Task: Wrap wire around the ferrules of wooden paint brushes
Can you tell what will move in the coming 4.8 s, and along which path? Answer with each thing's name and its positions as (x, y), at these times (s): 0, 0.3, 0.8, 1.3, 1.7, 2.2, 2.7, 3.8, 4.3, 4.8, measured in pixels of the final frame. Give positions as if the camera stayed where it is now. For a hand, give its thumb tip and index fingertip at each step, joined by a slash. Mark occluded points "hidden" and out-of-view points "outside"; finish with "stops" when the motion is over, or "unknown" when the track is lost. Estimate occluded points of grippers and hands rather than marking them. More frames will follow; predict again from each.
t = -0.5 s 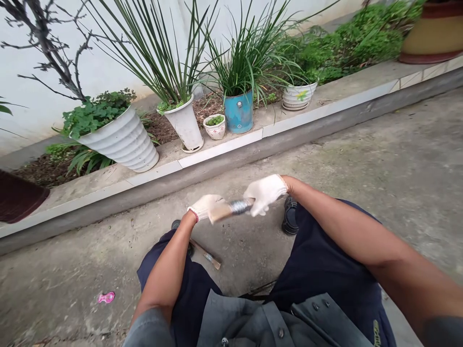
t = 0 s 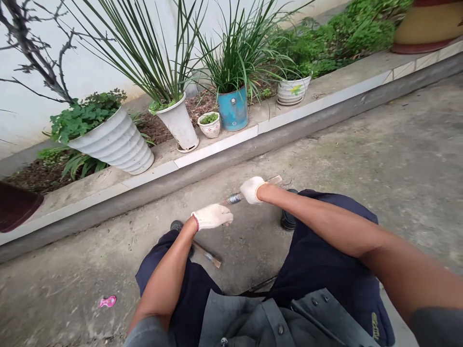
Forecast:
light wooden brush with wire-wrapped ferrule: (250, 192) (235, 188) (253, 204) (234, 186) (250, 218) (235, 180) (252, 212) (252, 199) (238, 184) (253, 195)
darker wooden brush with wire: (207, 254) (207, 251) (207, 244) (209, 247) (210, 251) (211, 250) (212, 250) (213, 257) stops
thin silver wire: (232, 202) (222, 195) (237, 214) (222, 191) (235, 221) (223, 188) (236, 217) (237, 209) (225, 191) (234, 206)
right hand: (247, 201)/(245, 198) (235, 200)/(240, 197) (255, 214)/(255, 210) (230, 200)/(235, 198) (256, 226)/(258, 220) (232, 192)/(238, 191) (258, 219)/(257, 216) (255, 211)/(252, 209) (237, 200)/(241, 198) (255, 205)/(253, 202)

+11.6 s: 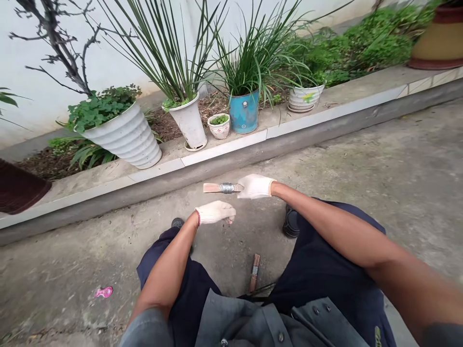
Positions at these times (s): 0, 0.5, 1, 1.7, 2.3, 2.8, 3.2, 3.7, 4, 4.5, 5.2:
light wooden brush with wire-wrapped ferrule: (239, 188) (254, 218) (242, 186) (245, 199) (248, 210) (251, 193) (240, 187) (241, 186) (242, 185) (240, 190) (238, 197)
darker wooden brush with wire: (255, 273) (251, 271) (253, 269) (265, 264) (261, 267) (257, 270) (259, 261) (255, 263) (257, 262) stops
thin silver wire: (229, 195) (241, 217) (235, 195) (242, 204) (236, 213) (235, 201) (228, 192) (241, 214) (228, 192) (226, 195) (226, 198)
left hand: (236, 214)/(232, 224) (234, 208)/(225, 215) (239, 217)/(234, 224) (242, 218)/(234, 226) (235, 214)/(230, 219) (240, 219)/(234, 226) (232, 211)/(227, 218) (237, 215)/(227, 222) (234, 209)/(231, 218) (230, 215)/(225, 220) (249, 235)/(243, 240)
right hand: (238, 198)/(244, 196) (266, 224)/(266, 219) (239, 195)/(244, 194) unknown

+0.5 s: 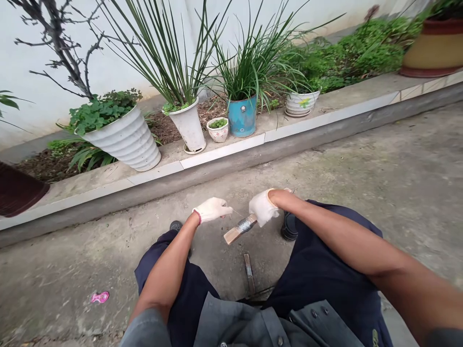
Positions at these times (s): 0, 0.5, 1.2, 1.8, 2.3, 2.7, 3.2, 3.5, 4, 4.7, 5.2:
light wooden brush with wire-wrapped ferrule: (252, 220) (241, 188) (244, 201) (247, 212) (250, 195) (239, 189) (240, 188) (241, 187) (239, 192) (237, 199) (233, 211)
darker wooden brush with wire: (250, 274) (252, 272) (265, 267) (260, 270) (256, 272) (258, 264) (254, 266) (256, 264) (257, 262) stops
thin silver wire: (239, 219) (234, 197) (241, 206) (235, 215) (234, 203) (227, 194) (240, 216) (227, 194) (225, 197) (225, 200) (222, 214)
left hand: (233, 210)/(224, 217) (238, 219)/(233, 226) (241, 220)/(233, 228) (234, 216)/(229, 222) (239, 221)/(232, 228) (231, 214)/(226, 220) (236, 217)/(226, 224) (233, 211)/(230, 220) (229, 217)/(224, 222) (248, 238)/(242, 242) (257, 241)/(254, 248)
right hand: (265, 226)/(265, 221) (238, 197)/(243, 196) unknown

